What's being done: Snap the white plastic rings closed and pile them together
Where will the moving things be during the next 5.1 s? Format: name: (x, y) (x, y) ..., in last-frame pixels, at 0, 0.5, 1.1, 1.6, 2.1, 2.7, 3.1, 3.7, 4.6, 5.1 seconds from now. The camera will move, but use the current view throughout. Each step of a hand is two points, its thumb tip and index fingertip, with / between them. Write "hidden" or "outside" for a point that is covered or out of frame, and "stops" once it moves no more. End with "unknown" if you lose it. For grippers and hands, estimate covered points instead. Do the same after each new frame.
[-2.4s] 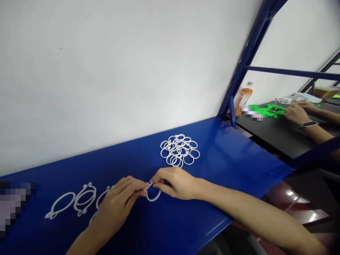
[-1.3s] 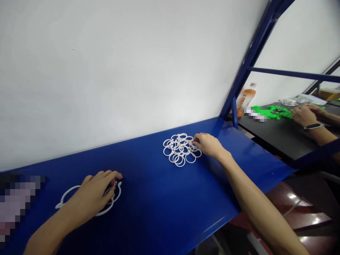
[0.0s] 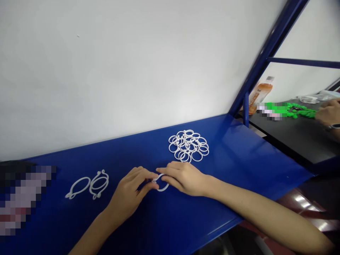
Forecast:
white plastic snap ring: (161, 182) (161, 181) (162, 189) (202, 136) hidden hidden hidden hidden hidden hidden
white plastic snap ring: hidden hidden hidden (129, 189) (133, 184) (137, 185) (159, 184) (160, 189) (164, 185) (171, 188)
left hand: (158, 181)/(156, 180) (156, 180)/(151, 181) (155, 181)/(156, 182) (132, 179)/(135, 168) (133, 176)/(135, 173) (137, 177)/(137, 174) (153, 173)/(148, 176) (150, 172)/(145, 176) (151, 174)/(149, 170) (150, 178)/(154, 178)
right hand: (163, 180)/(156, 170) (165, 179)/(159, 177) (162, 191)/(157, 191) (202, 131)/(198, 132) (201, 135)/(203, 139) (201, 134)/(202, 136) (156, 186)/(161, 174) (155, 179)/(159, 175) (155, 188)/(154, 169) (154, 194)/(154, 174)

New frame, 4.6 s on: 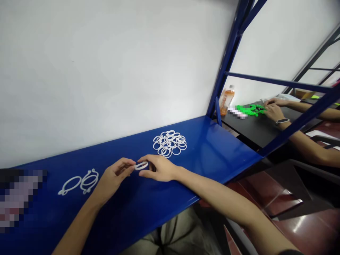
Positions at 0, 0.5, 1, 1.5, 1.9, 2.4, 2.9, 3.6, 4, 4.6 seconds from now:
white plastic snap ring: (141, 166) (145, 167) (144, 167) (178, 136) (175, 138) hidden hidden hidden hidden hidden
white plastic snap ring: (89, 183) (89, 183) (89, 183) (91, 177) (104, 174) (139, 168) (143, 175) (143, 179) (142, 180) (143, 170)
left hand: (135, 166)/(135, 165) (134, 169)/(139, 169) (135, 167)/(136, 167) (94, 175)/(99, 170) (100, 169)/(99, 172) (134, 166)/(130, 178) (143, 169)/(145, 169) (140, 172)/(141, 171) (141, 172)/(140, 173) (141, 168)/(143, 167)
right hand: (138, 175)/(138, 163) (138, 180)/(138, 166) (140, 176)/(136, 167) (176, 133)/(176, 135) (175, 139)/(175, 139) (143, 172)/(146, 167) (145, 173)/(146, 174) (147, 174)/(143, 176) (146, 177)/(144, 177) (145, 165)/(142, 157)

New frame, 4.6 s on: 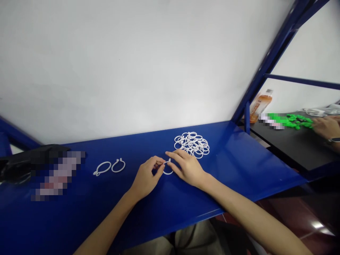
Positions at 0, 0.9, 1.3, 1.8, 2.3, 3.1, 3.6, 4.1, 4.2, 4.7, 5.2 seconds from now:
white plastic snap ring: (168, 168) (188, 141) hidden hidden hidden hidden hidden hidden hidden hidden hidden
white plastic snap ring: (118, 166) (120, 165) (155, 166) (169, 174) (168, 182) (194, 139) (193, 138) hidden hidden hidden hidden
white plastic snap ring: (103, 167) (103, 167) (103, 167) (103, 167) (103, 167) (131, 165) (148, 164) (157, 166) (162, 166) (168, 167) (169, 168)
left hand: (164, 165)/(166, 165) (128, 164)/(121, 156) (160, 169)/(155, 155) (164, 169)/(163, 170) (165, 172)/(162, 178) (129, 159)/(119, 159) (148, 171)/(151, 155) (151, 167)/(154, 157) (155, 168)/(158, 158) (159, 169)/(162, 164) (160, 170)/(162, 170)
right hand: (169, 163)/(166, 155) (186, 141)/(185, 140) (167, 166)/(167, 162) (167, 170)/(163, 170) (164, 179)/(165, 180) (191, 138)/(192, 140) (189, 138)/(190, 138) (170, 161)/(169, 155) (166, 172)/(163, 160) (166, 175)/(164, 164) (166, 176)/(164, 166)

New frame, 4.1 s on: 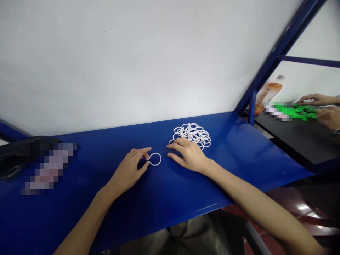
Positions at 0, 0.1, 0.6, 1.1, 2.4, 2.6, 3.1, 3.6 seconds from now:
white plastic snap ring: (155, 159) (159, 159) (166, 161) (167, 162) (193, 129) hidden hidden hidden
left hand: (148, 160)/(151, 150) (152, 161)/(155, 151) (157, 162)/(160, 157) (157, 163)/(160, 163) (157, 164)/(159, 159) stops
right hand: (169, 154)/(167, 148) (164, 166)/(160, 154) (164, 169)/(162, 157) (164, 170)/(162, 160) (185, 135)/(188, 127) (183, 135)/(187, 126) (177, 138)/(182, 127) (175, 141)/(180, 128)

